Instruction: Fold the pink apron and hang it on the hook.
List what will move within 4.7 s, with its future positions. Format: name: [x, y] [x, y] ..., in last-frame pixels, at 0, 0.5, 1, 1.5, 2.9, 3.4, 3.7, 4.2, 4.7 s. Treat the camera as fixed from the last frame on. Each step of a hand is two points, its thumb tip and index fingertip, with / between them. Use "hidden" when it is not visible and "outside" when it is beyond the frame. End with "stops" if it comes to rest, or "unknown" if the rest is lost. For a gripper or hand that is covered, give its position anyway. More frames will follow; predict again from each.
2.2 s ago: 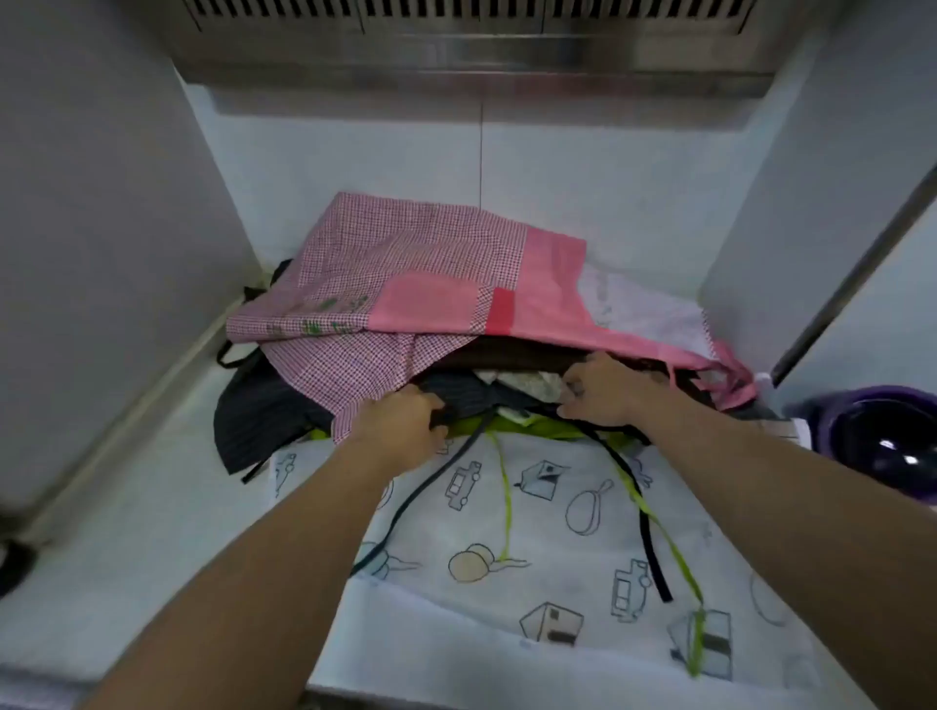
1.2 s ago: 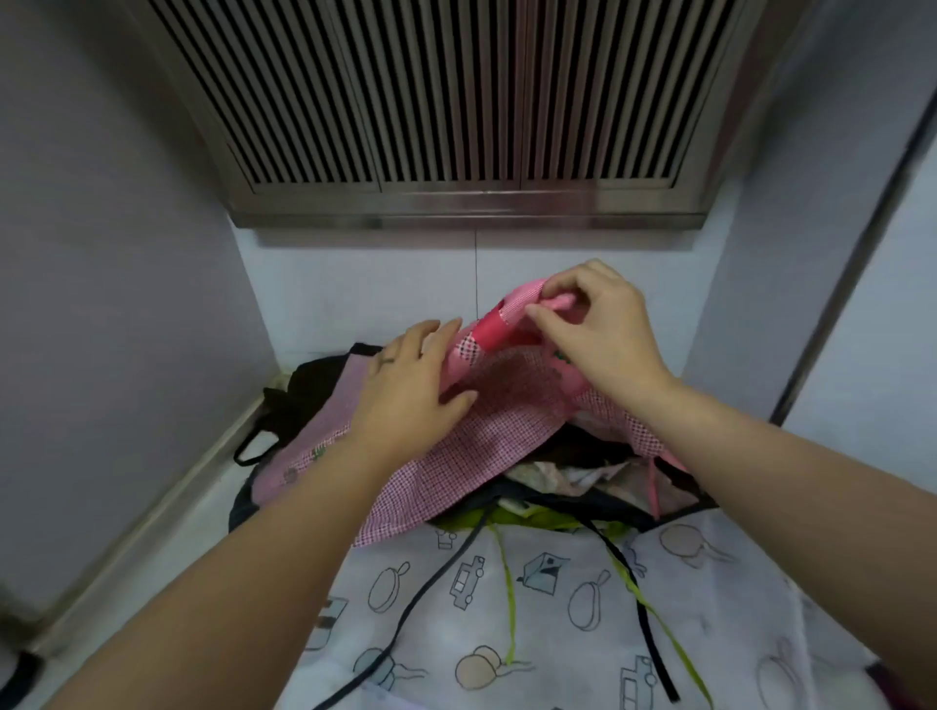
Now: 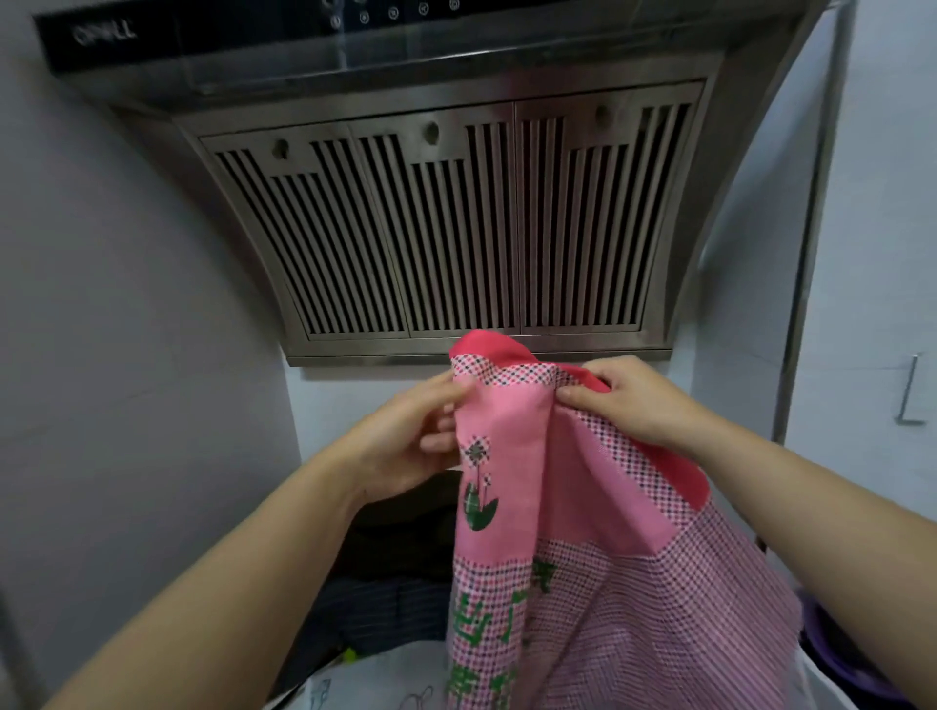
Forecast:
pink checkered apron: [586, 542] [578, 537] [586, 567] [510, 345] [496, 522] [514, 492] [519, 517] [497, 534] [474, 406]
left hand: [483, 384]/[487, 394] [528, 415]/[546, 422] [420, 431]/[427, 448] [350, 287]/[358, 255] [273, 449]/[287, 441] [355, 406]/[345, 391] [344, 367]/[337, 394] [319, 449]/[304, 451] [300, 468]/[303, 463]
right hand: [551, 393]/[567, 405] [530, 405]/[541, 418] [627, 450]/[661, 442] [664, 260]/[645, 231] [589, 347]/[607, 371] [632, 258]/[632, 260] [658, 351]/[659, 340] [652, 436]/[658, 434] [670, 440]/[664, 430]

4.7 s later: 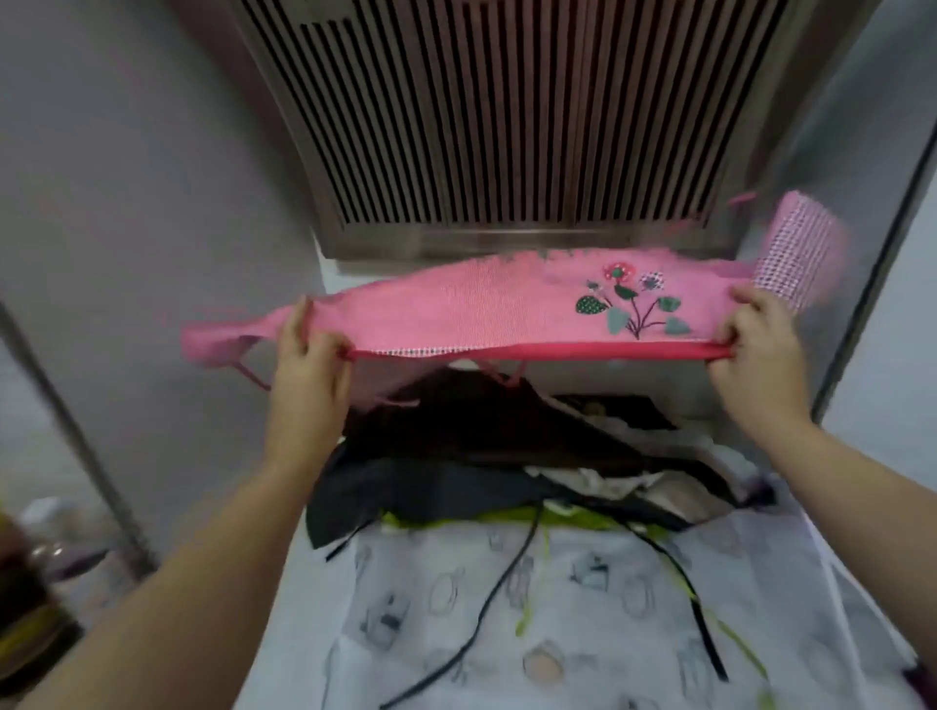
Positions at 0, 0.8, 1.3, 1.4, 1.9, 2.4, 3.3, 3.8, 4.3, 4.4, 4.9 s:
pink checkered apron: [520, 307] [533, 566] [542, 577] [542, 577] [542, 577] [542, 577] [541, 580] [538, 571] [533, 625] [542, 665] [543, 629]
left hand: [341, 360]/[345, 355] [356, 676]/[360, 667] [477, 631]/[458, 567] [480, 650]/[457, 582] [475, 691]/[465, 629] outside/[488, 657] outside/[440, 650] outside/[424, 660] [331, 687]/[336, 697] [325, 672]/[328, 682] [372, 541]/[376, 543]
right hand: [727, 355]/[722, 344] outside/[793, 687] [651, 577]/[646, 553] [670, 584]/[659, 569] [626, 626]/[624, 584] [628, 658]/[609, 617] outside/[690, 680] [683, 639]/[696, 650] [756, 667]/[751, 684] [751, 659]/[746, 672] [661, 543]/[654, 546]

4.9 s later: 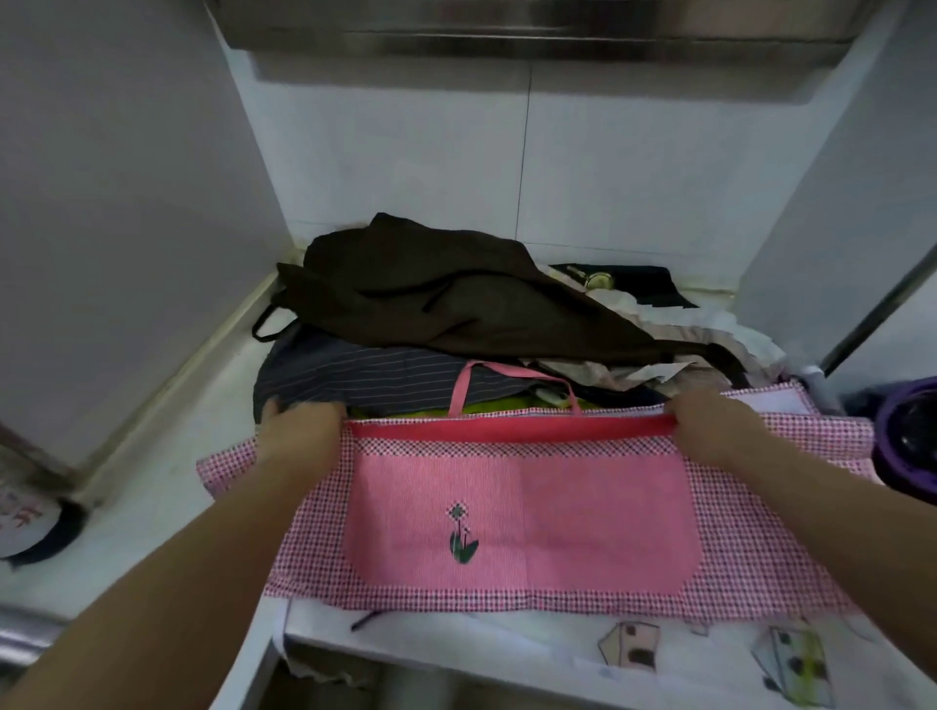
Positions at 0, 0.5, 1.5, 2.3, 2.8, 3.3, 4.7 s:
pink checkered apron: [534, 505] [534, 509] [523, 513] [546, 527] [526, 520] [531, 520] [534, 504]
left hand: [337, 421]/[343, 422] [477, 474]/[498, 425] [588, 548]/[576, 493] [590, 549]/[577, 496] [592, 548]/[579, 495] [550, 586]/[528, 509] [225, 568]/[208, 554]
right hand: [678, 421]/[666, 422] [660, 410]/[648, 403] [892, 532]/[861, 521] outside outside [754, 539]/[752, 481] [506, 601]/[462, 557]

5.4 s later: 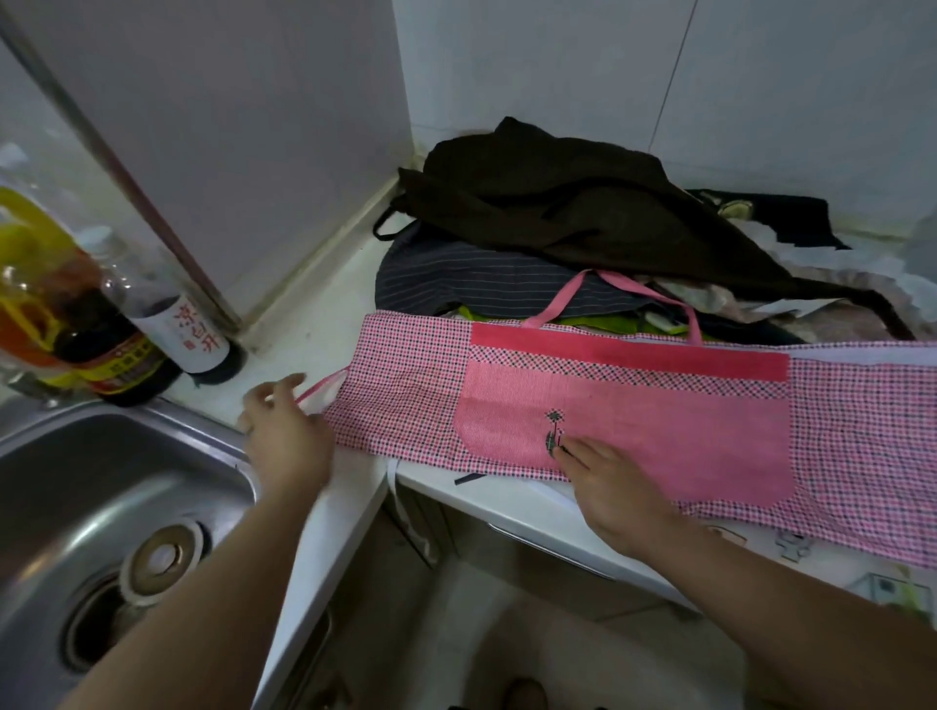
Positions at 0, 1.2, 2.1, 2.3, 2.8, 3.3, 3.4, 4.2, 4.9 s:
pink checkered apron: [622, 417] [617, 457] [618, 443] stops
left hand: [308, 421]/[298, 376] [471, 437]/[469, 457] [480, 375]/[495, 354] [565, 447]/[577, 426] [599, 449]/[599, 403] [601, 448]/[590, 400] [574, 431]/[559, 387] [548, 466]/[566, 435] [561, 446]/[578, 429]
right hand: [600, 528]/[568, 470] [787, 495]/[788, 505] [744, 432]/[768, 449] [742, 433]/[767, 451] [835, 455]/[831, 440] [667, 477]/[656, 437] [707, 469]/[698, 421] [675, 502]/[662, 454] [711, 476]/[676, 461]

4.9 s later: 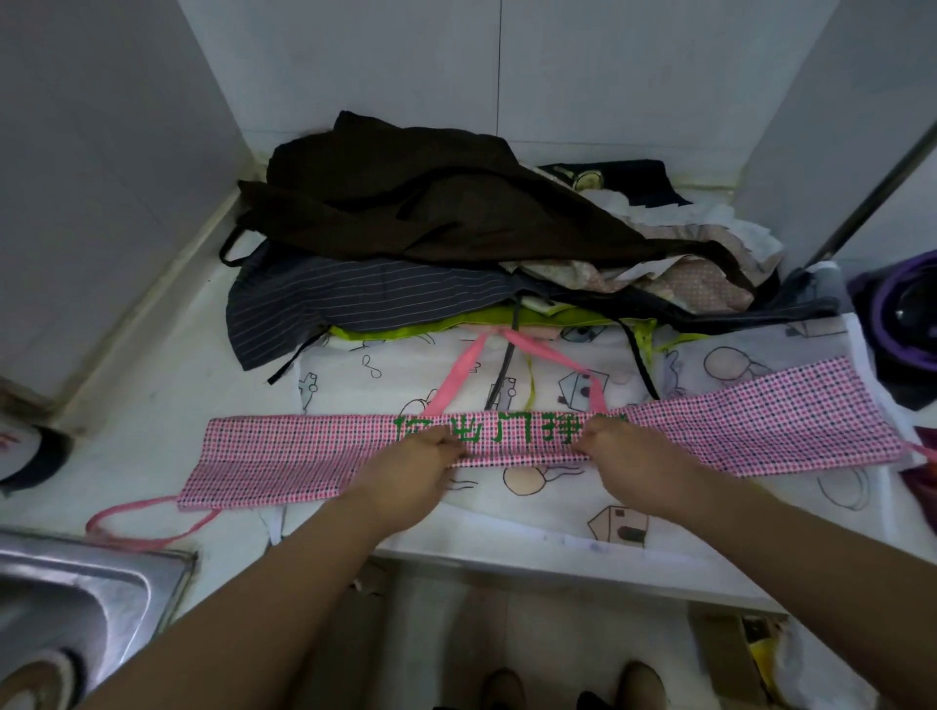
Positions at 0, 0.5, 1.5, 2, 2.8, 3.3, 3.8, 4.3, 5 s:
pink checkered apron: [520, 439] [500, 456] [523, 456] [531, 451] [526, 451] [528, 451] [532, 447] [538, 424] [588, 191]
left hand: [456, 458]/[473, 434] [386, 428]/[369, 439] [523, 475]/[518, 426] [520, 479]/[514, 423] [513, 470]/[502, 429] [513, 471]/[503, 430] [529, 460]/[519, 412] [520, 424]/[516, 386] outside
right hand: [603, 451]/[572, 442] [559, 451]/[576, 439] [519, 430]/[541, 430] [663, 430]/[721, 448] [687, 425]/[713, 433] [697, 416]/[711, 427] [599, 492]/[557, 449] [595, 441]/[561, 406] [636, 142]/outside

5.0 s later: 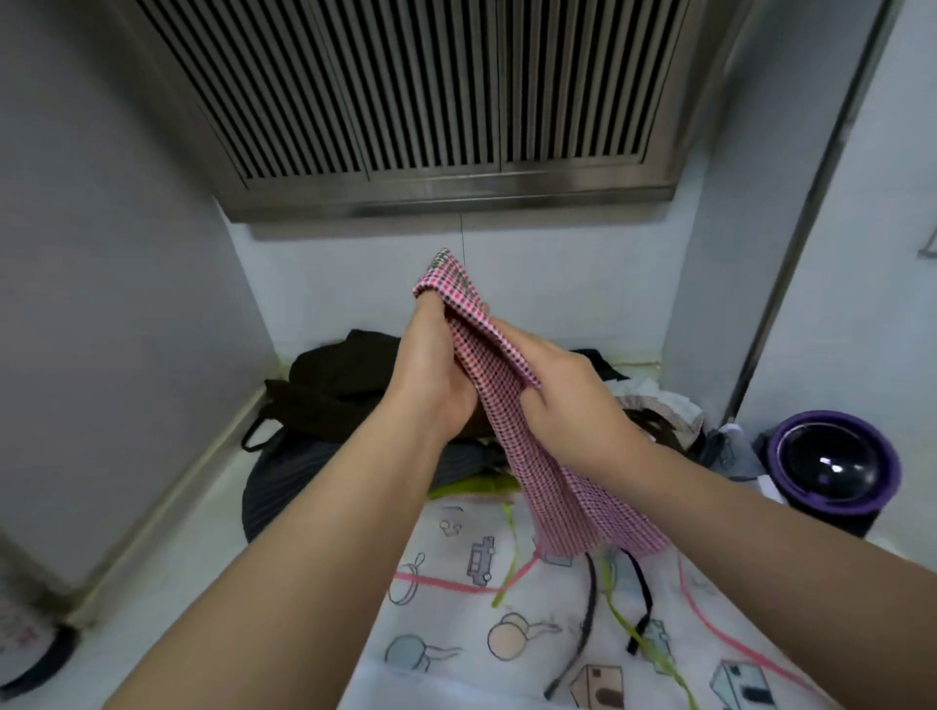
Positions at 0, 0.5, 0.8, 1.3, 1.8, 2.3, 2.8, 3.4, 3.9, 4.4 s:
pink checkered apron: [512, 403] [467, 316] [485, 336] [535, 385] [484, 369] [500, 370] [510, 389] [515, 383] [526, 405] [496, 379]
left hand: [446, 281]/[483, 295] [361, 201]/[463, 241] [361, 167]/[472, 234] [390, 190]/[466, 244] [436, 286]/[449, 276] [460, 303]/[472, 288] [478, 342]/[483, 328] [501, 345]/[514, 327] [500, 304]/[530, 345] [510, 273]/[535, 293]
right hand: [531, 380]/[485, 306] [545, 386]/[511, 307] [499, 356]/[506, 321] [498, 384]/[499, 387] [505, 447]/[494, 433] [478, 372]/[477, 381] [507, 410]/[497, 420] [505, 360]/[491, 373] [541, 316]/[504, 299] [544, 310]/[532, 320]

